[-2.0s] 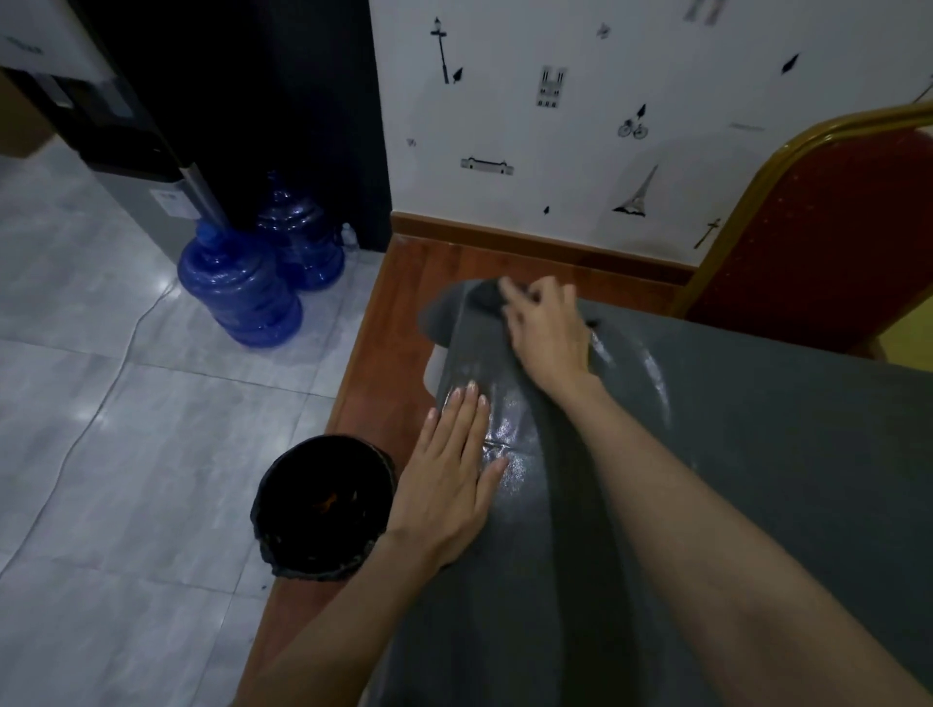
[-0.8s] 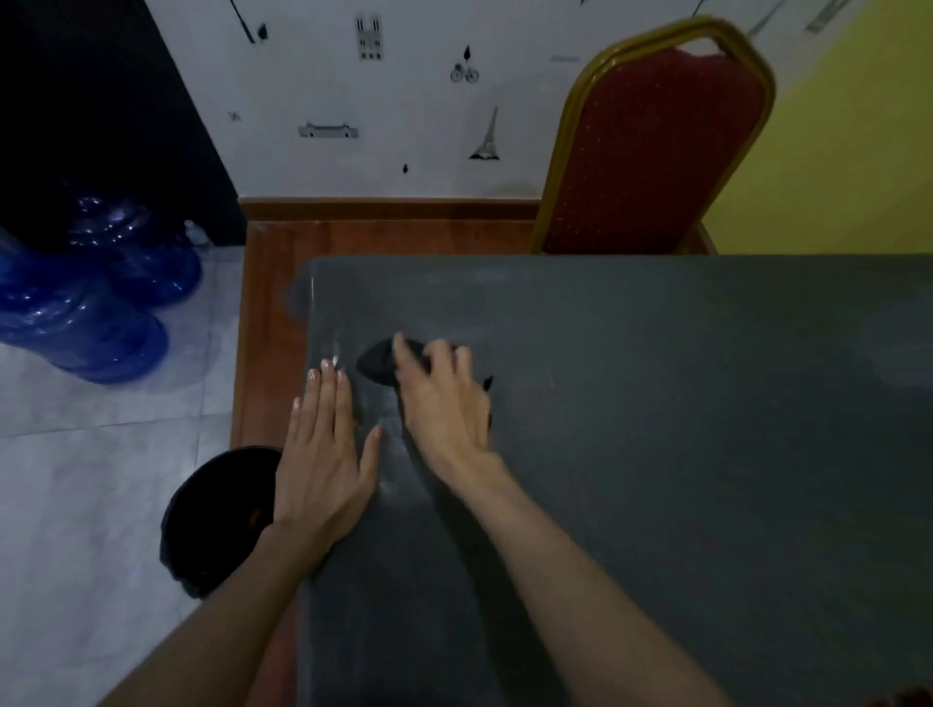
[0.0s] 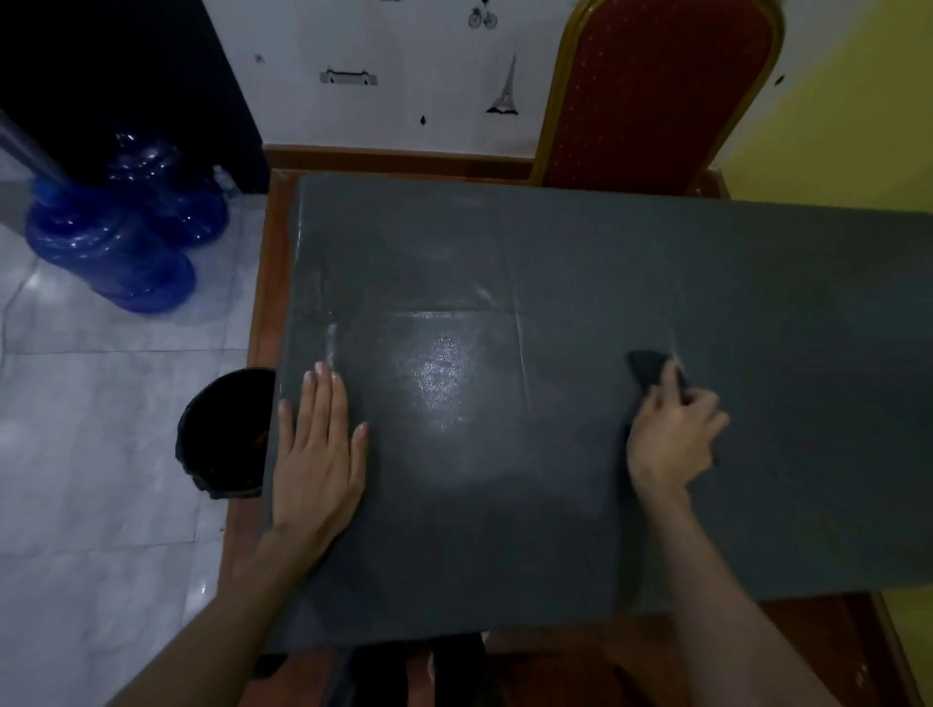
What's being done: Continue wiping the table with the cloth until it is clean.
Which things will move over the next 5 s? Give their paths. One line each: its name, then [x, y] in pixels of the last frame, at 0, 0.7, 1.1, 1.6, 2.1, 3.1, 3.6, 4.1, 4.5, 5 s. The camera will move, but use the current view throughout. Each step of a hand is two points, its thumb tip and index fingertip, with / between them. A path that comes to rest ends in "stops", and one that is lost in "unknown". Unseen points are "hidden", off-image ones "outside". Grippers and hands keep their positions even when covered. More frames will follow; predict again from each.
dark cleaning cloth: [663, 385] [536, 499] [789, 518] [838, 490] [800, 396] [682, 225] [697, 200] [687, 267] [738, 288] [878, 374]
left hand: [355, 422]/[327, 375] [373, 508]/[344, 465] [370, 500]/[349, 468] [461, 448]/[454, 409] [465, 360]/[460, 329] [496, 271]/[472, 240] [499, 272]/[470, 244] [617, 348]/[597, 320] [620, 346]/[600, 316] [625, 350]/[608, 329]
right hand: [654, 392]/[671, 368] [539, 518]/[555, 474] [782, 529]/[799, 502] [833, 497]/[853, 477] [808, 396]/[824, 388] [680, 231]/[691, 209] [693, 207]/[701, 185] [678, 280]/[681, 248] [746, 289]/[740, 292] [863, 386]/[884, 368]

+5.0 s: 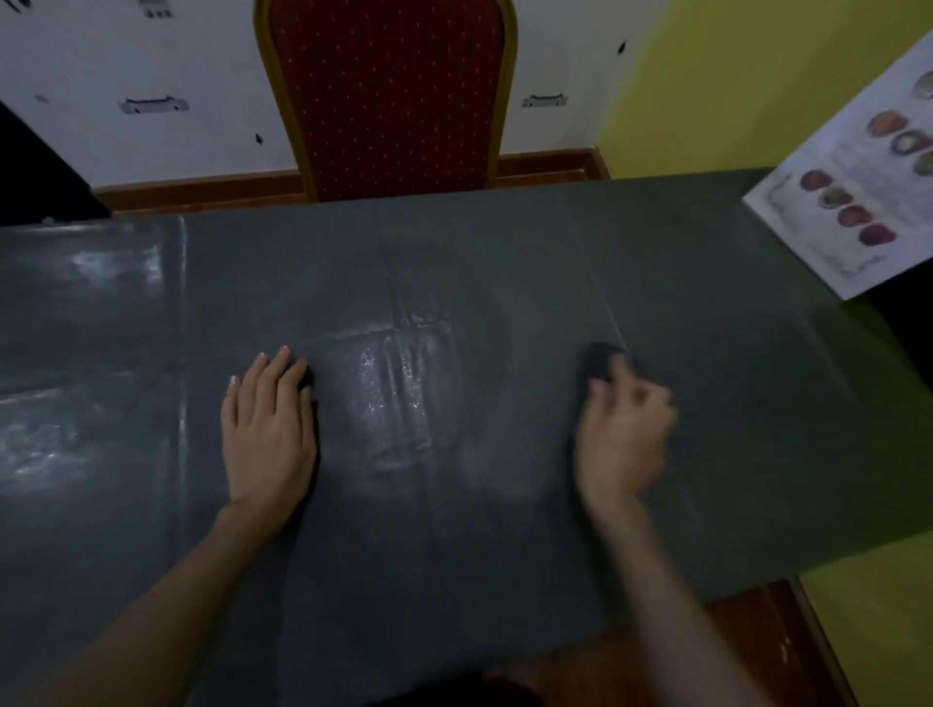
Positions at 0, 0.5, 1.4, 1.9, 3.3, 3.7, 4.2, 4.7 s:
dark cleaning cloth: [612, 372] [674, 483] [608, 500] [635, 401] [586, 196] [698, 277] [731, 394] [736, 533]
left hand: [299, 394]/[294, 368] [298, 546]/[291, 512] [299, 571]/[294, 526] [442, 415]/[427, 379] [510, 293]/[485, 267] [521, 292]/[489, 265] [646, 405]/[637, 371] [651, 412]/[625, 379]
right hand: [598, 388]/[619, 363] [666, 492]/[684, 466] [599, 525]/[585, 475] [627, 436]/[620, 385] [567, 210]/[560, 188] [688, 293]/[688, 263] [717, 408]/[715, 378] [718, 559]/[707, 525]

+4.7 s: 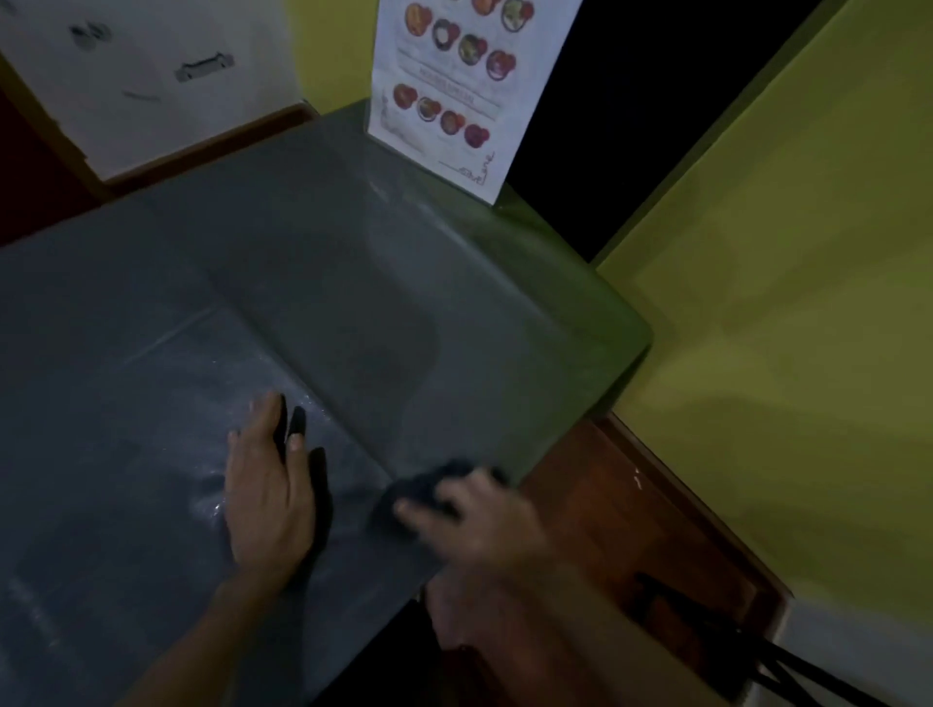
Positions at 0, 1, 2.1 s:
dark cleaning cloth: [434, 496] [568, 328] [546, 342]
left hand: [290, 433]/[272, 400] [566, 348]/[526, 333] [550, 419]/[543, 374]
right hand: [426, 531]/[403, 506] [574, 298]/[581, 286] [576, 350]/[561, 325]

